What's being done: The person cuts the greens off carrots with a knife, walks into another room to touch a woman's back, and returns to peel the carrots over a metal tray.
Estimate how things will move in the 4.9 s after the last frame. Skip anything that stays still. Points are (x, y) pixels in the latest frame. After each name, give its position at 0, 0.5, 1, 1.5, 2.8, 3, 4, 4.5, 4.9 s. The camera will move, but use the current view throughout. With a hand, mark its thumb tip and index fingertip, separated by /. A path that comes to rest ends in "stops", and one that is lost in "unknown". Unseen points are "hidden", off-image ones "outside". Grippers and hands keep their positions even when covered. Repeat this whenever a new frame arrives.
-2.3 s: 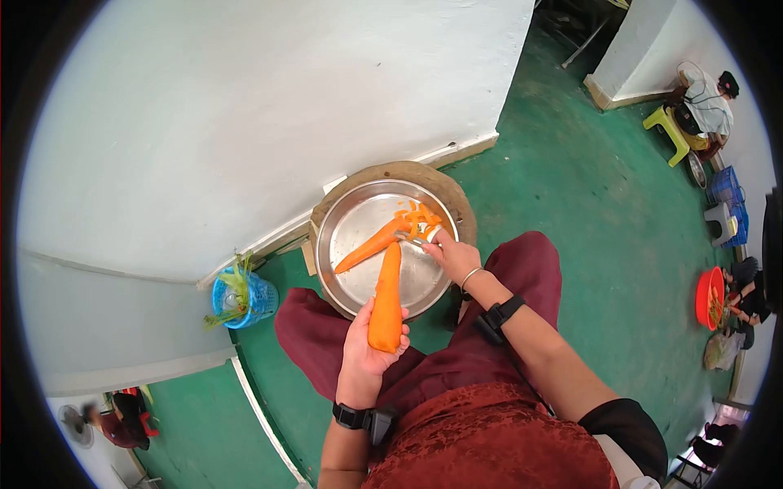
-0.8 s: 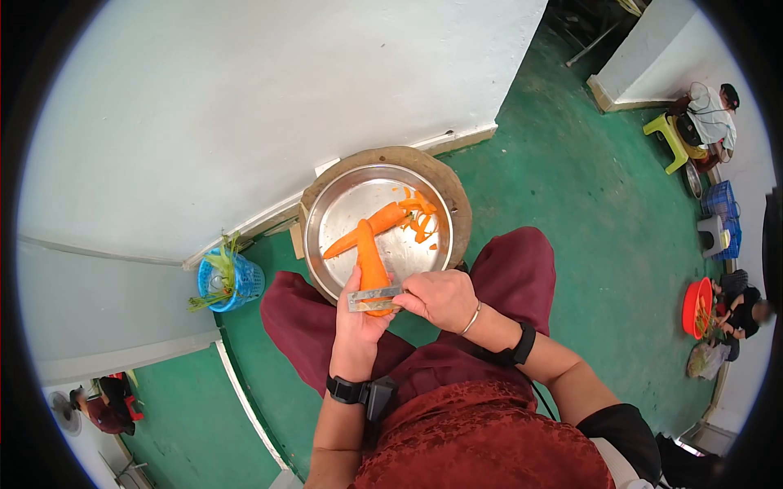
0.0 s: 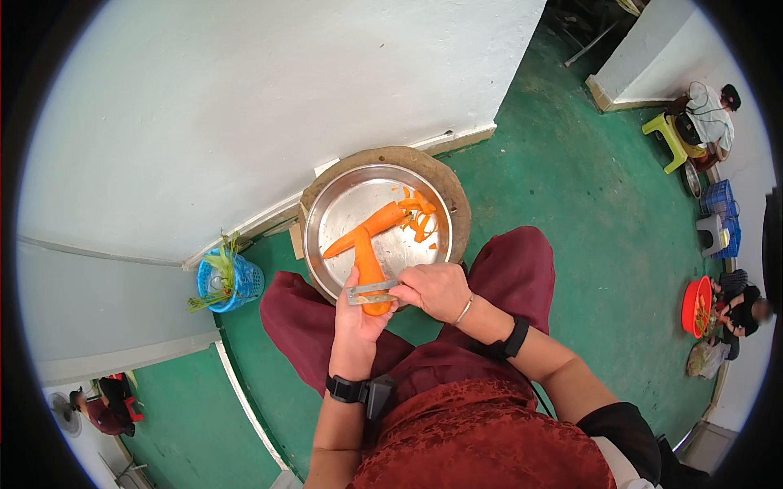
large orange carrot: (369, 273) (373, 270) (378, 276) (370, 270) (373, 290) (374, 294) (368, 295) (376, 298) (368, 294)
metal vegetable peeler: (376, 292) (373, 287) (384, 266) (372, 290) (396, 233) (409, 226) (412, 224) (388, 234) (403, 229)
left hand: (349, 267)/(372, 265) (353, 268)/(377, 267) (356, 270)/(381, 272) (350, 268)/(375, 268) (355, 285)/(378, 283) (356, 291)/(380, 289) (350, 296)/(367, 291) (362, 299)/(367, 288) (347, 296)/(367, 291)
right hand: (393, 291)/(416, 285) (390, 288)/(411, 285) (402, 271)/(417, 271) (392, 290)/(409, 285) (410, 239)/(427, 242) (422, 232)/(434, 238) (426, 229)/(433, 238) (405, 236)/(417, 239) (419, 231)/(429, 240)

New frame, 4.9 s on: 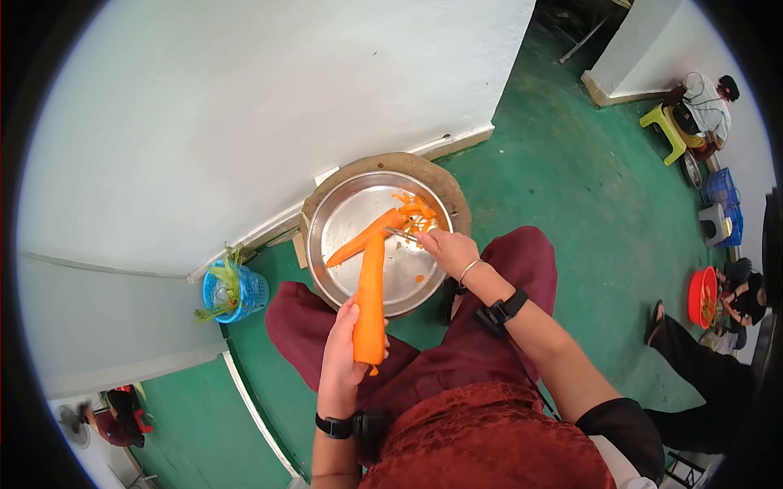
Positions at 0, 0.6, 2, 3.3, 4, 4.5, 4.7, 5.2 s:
large orange carrot: (371, 301) (366, 273) (372, 277) (375, 278) (363, 277) (375, 286) stops
metal vegetable peeler: (404, 235) (374, 297) (376, 294) (374, 296) (368, 278) (391, 244) (392, 244) (418, 231)
left hand: (350, 304)/(370, 298) (348, 271)/(370, 267) (354, 276)/(373, 273) (356, 277)/(377, 276) (347, 277)/(367, 274) (358, 276)/(379, 272) (360, 278)/(379, 276) (362, 290)/(383, 287)
right hand: (419, 237)/(430, 245) (395, 299)/(416, 295) (397, 297)/(413, 292) (394, 298)/(414, 296) (385, 275)/(404, 273) (406, 250)/(422, 252) (409, 247)/(425, 249) (430, 234)/(442, 242)

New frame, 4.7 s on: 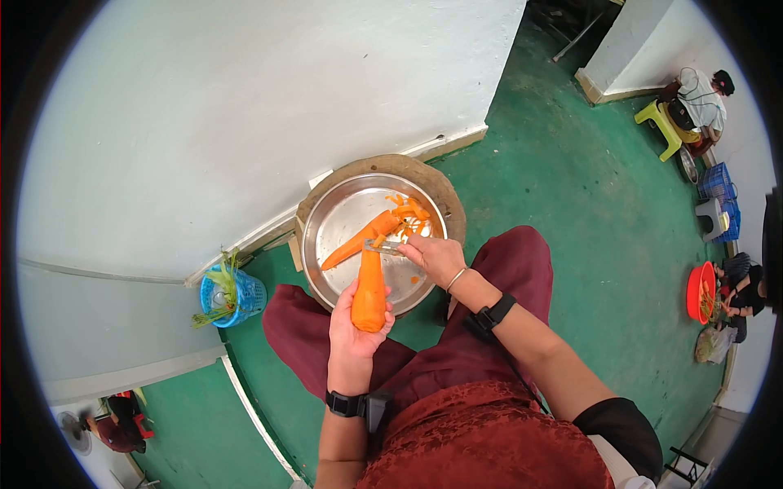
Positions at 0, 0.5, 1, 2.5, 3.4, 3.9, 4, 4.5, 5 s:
large orange carrot: (369, 291) (372, 293) (372, 297) (354, 274) (355, 273) (357, 278) (363, 283) stops
metal vegetable peeler: (385, 247) (411, 233) (389, 239) (383, 277) (363, 293) (365, 289) (381, 254) (362, 298) (368, 278)
left hand: (354, 282)/(372, 279) (355, 293)/(377, 290) (356, 294)/(377, 292) (340, 272)/(360, 266) (338, 268)/(353, 264) (340, 273)/(358, 269) (347, 275)/(363, 273) (347, 274)/(362, 271) (345, 282)/(361, 279)
right hand: (402, 249)/(418, 251) (424, 235)/(436, 244) (404, 245)/(420, 248) (383, 293)/(386, 284) (387, 298)/(395, 285) (387, 287)/(400, 279) (400, 267)/(412, 265) (386, 303)/(394, 291) (387, 287)/(396, 280)

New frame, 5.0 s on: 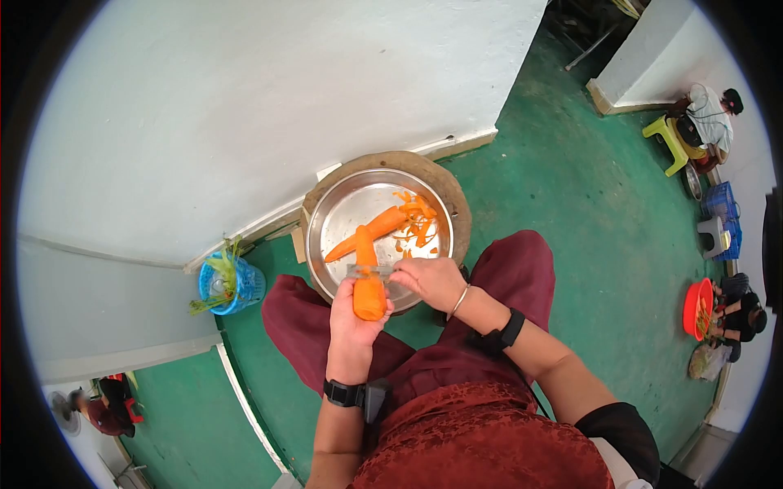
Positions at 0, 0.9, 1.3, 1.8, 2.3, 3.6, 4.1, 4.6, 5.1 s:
large orange carrot: (368, 278) (368, 293) (374, 296) (367, 270) (365, 271) (373, 277) (371, 287) (373, 280) (370, 295)
metal vegetable peeler: (374, 271) (382, 250) (411, 241) (379, 285) (378, 293) (377, 298) (384, 260) (374, 288) (383, 256)
left hand: (350, 274)/(366, 272) (353, 284)/(374, 281) (354, 295)/(381, 295) (347, 267)/(369, 262) (348, 268)/(369, 259) (355, 271)/(374, 268) (356, 277)/(375, 276) (358, 279)/(380, 279) (355, 285)/(375, 282)
right hand: (393, 281)/(402, 275) (399, 257)/(409, 256) (424, 245)/(435, 252) (406, 292)/(414, 285) (401, 302)/(418, 287) (398, 305)/(410, 293) (401, 270)/(410, 265) (396, 295)/(407, 288) (400, 268)/(410, 263)

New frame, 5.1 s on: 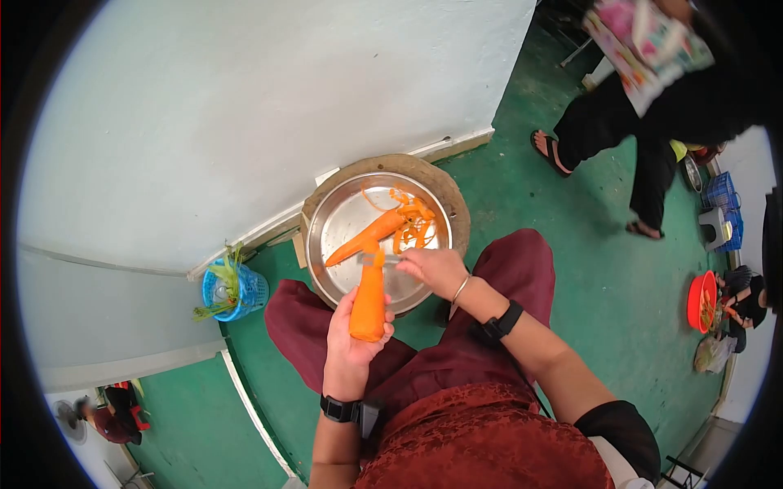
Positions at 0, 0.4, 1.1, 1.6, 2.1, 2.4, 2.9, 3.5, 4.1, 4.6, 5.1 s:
large orange carrot: (369, 298) (370, 299) (352, 264) (360, 269) (362, 273) (367, 285) (368, 278) (363, 284) (370, 290) (369, 289) (366, 301)
metal vegetable peeler: (382, 259) (393, 242) (374, 262) (368, 290) (368, 290) (386, 257) (368, 296) (366, 289) (398, 242) (375, 286) (385, 260)
left hand: (354, 289)/(374, 285) (355, 297)/(376, 294) (331, 256)/(352, 252) (341, 259)/(360, 256) (342, 263)/(360, 258) (351, 268)/(371, 266) (350, 270)/(370, 267) (345, 276)/(366, 274) (352, 283)/(374, 279) (351, 287)/(373, 281) (349, 291)/(371, 285)
right hand: (398, 271)/(409, 266) (409, 251)/(419, 251) (402, 275)/(410, 262) (399, 296)/(404, 285) (398, 296)/(404, 282) (412, 268)/(417, 260) (398, 299)/(405, 291) (396, 291)/(400, 282) (419, 255)/(427, 250) (402, 293)/(406, 281) (407, 267)/(414, 258)

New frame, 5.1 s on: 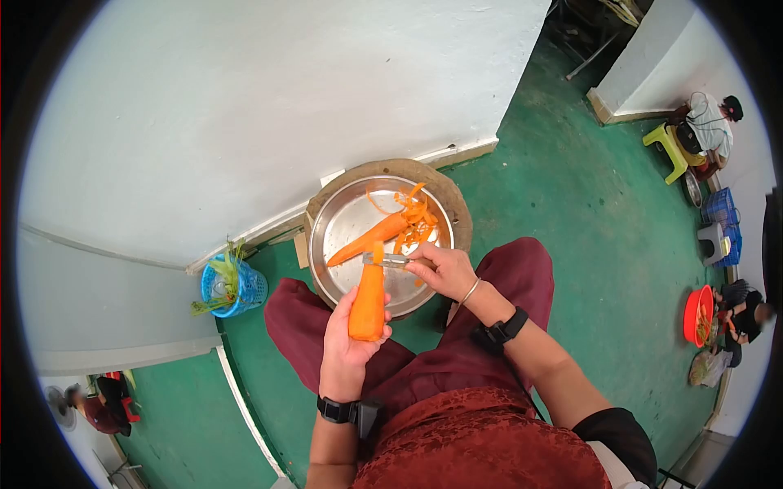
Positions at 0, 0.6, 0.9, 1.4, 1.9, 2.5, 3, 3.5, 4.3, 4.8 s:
large orange carrot: (368, 300) (366, 303) (371, 306) (366, 298) (364, 279) (366, 284) (369, 286) (371, 286) (374, 292) (370, 293)
metal vegetable peeler: (389, 260) (393, 252) (414, 250) (408, 228) (378, 309) (378, 303) (377, 299) (375, 300) (377, 288) (372, 290)
left hand: (352, 288)/(374, 285) (348, 298)/(372, 295) (349, 305)/(375, 299) (341, 298)/(369, 291) (347, 273)/(370, 265) (347, 274)/(368, 271) (350, 278)/(373, 276) (351, 279)/(375, 277) (357, 283)/(378, 283) (352, 287)/(373, 284)
right hand: (410, 269)/(417, 259) (413, 260)/(420, 252) (423, 254)/(430, 251) (428, 246)/(434, 241) (408, 316)/(412, 300) (408, 308)/(414, 294) (405, 306)/(411, 295) (403, 306)/(409, 293) (404, 294)/(409, 281) (398, 294)/(401, 283)

